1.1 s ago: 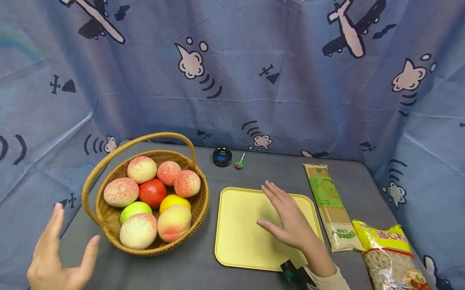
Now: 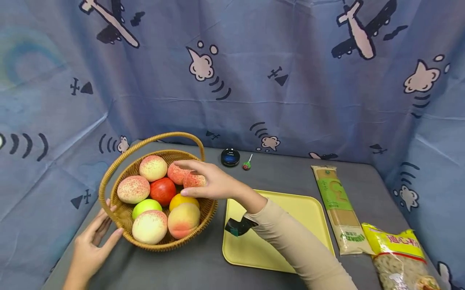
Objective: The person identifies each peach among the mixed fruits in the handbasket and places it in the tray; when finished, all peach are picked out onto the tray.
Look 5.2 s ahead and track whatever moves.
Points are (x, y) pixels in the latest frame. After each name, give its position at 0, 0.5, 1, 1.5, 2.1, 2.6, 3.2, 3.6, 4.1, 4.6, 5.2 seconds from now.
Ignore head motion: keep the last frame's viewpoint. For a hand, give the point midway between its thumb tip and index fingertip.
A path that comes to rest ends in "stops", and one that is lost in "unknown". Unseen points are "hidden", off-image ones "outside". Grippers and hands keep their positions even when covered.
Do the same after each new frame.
right hand: (186, 177) (157, 171) (143, 176) (139, 182) (138, 187) (139, 189) (140, 190) (139, 188) (143, 182) (147, 187) (149, 190)

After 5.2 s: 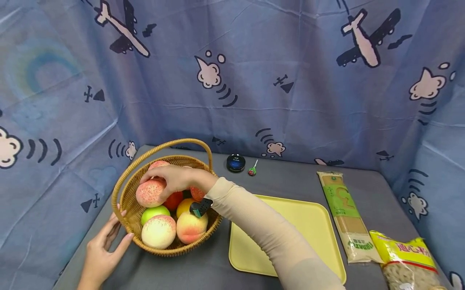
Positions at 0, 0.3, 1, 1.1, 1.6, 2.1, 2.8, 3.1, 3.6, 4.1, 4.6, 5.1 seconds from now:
red-speckled peach: (152, 193) (154, 192) (210, 185) (221, 183) (252, 188) (255, 199) (253, 203) (252, 204) (249, 205) stops
right hand: (158, 193) (161, 190) (221, 185) (231, 185) (264, 190) (265, 199) (262, 203) (262, 203) (268, 196) (255, 190) (208, 176) (185, 165)

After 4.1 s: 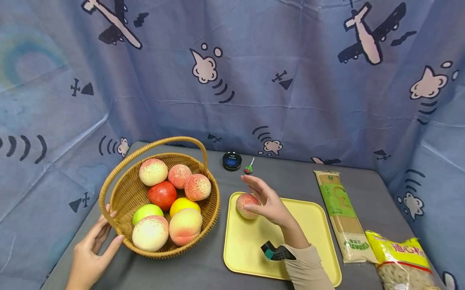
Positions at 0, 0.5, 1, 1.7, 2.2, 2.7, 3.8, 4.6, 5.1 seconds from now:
red and cream speckled peach: (153, 172) (153, 172) (153, 172) (152, 172) (152, 172) (152, 172) (147, 175) (179, 189) (230, 198)
right hand: (252, 190) (203, 177) (179, 164) (164, 163) (163, 165) (162, 165) (159, 170) (194, 183) (245, 196)

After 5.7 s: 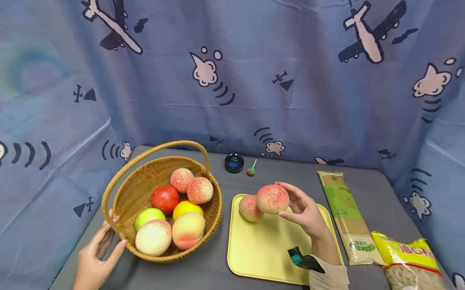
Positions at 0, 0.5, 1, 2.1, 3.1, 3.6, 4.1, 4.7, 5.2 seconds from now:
red and cream speckled peach: (272, 199) (282, 204) (283, 205) (283, 209) stops
right hand: (286, 198) (295, 203) (294, 206) (299, 199) (225, 216) (196, 221) (193, 227) (193, 228) (195, 222)

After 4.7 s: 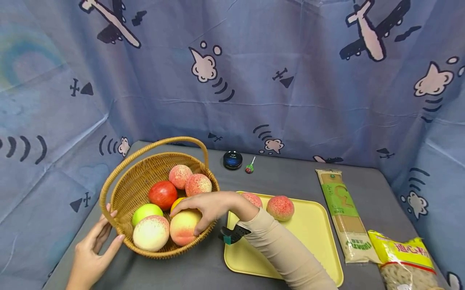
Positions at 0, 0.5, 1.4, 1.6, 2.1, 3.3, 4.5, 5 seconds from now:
smooth yellow-pink peach: (186, 227) (187, 223) (203, 206) (218, 200) (271, 197) (311, 212) stops
right hand: (191, 225) (193, 219) (212, 199) (228, 195) (282, 191) (325, 207) (328, 202) (304, 199)

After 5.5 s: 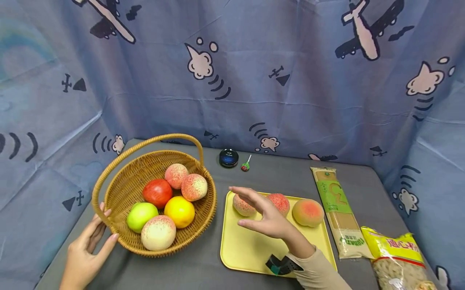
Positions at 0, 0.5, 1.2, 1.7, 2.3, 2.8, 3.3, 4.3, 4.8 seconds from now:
pale cream speckled peach: (158, 233) (158, 233) (158, 233) (158, 233) (158, 233) (161, 233) (161, 235) (168, 218) (207, 207)
right hand: (243, 204) (186, 209) (166, 218) (168, 222) (169, 224) (170, 228) (169, 230) (177, 215) (216, 205)

